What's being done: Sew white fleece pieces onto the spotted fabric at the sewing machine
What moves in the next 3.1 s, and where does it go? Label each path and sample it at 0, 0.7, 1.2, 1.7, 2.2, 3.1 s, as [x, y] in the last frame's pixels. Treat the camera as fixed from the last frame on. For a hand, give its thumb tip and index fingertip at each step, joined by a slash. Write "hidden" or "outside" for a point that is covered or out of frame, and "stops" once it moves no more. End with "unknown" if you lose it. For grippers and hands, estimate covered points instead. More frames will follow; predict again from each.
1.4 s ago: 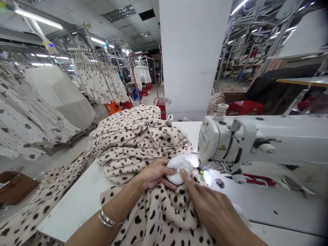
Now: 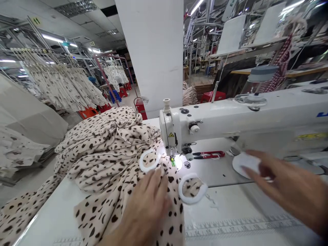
white oval fleece piece: [222, 169] [246, 165] stops
round spotted piece with white rim: [193, 189] [191, 191] [174, 178] [162, 173] [167, 181] [171, 186]
red thread snips: [208, 155] [208, 155] [208, 155] [204, 159] [193, 171] [193, 180]
spotted fleece garment: [138, 202] [128, 196] stops
left hand: [165, 194]/[166, 172] [191, 188]/[185, 188] [178, 172]/[176, 169] [171, 176]/[169, 165] [180, 176]/[177, 184] [189, 181]/[182, 192]

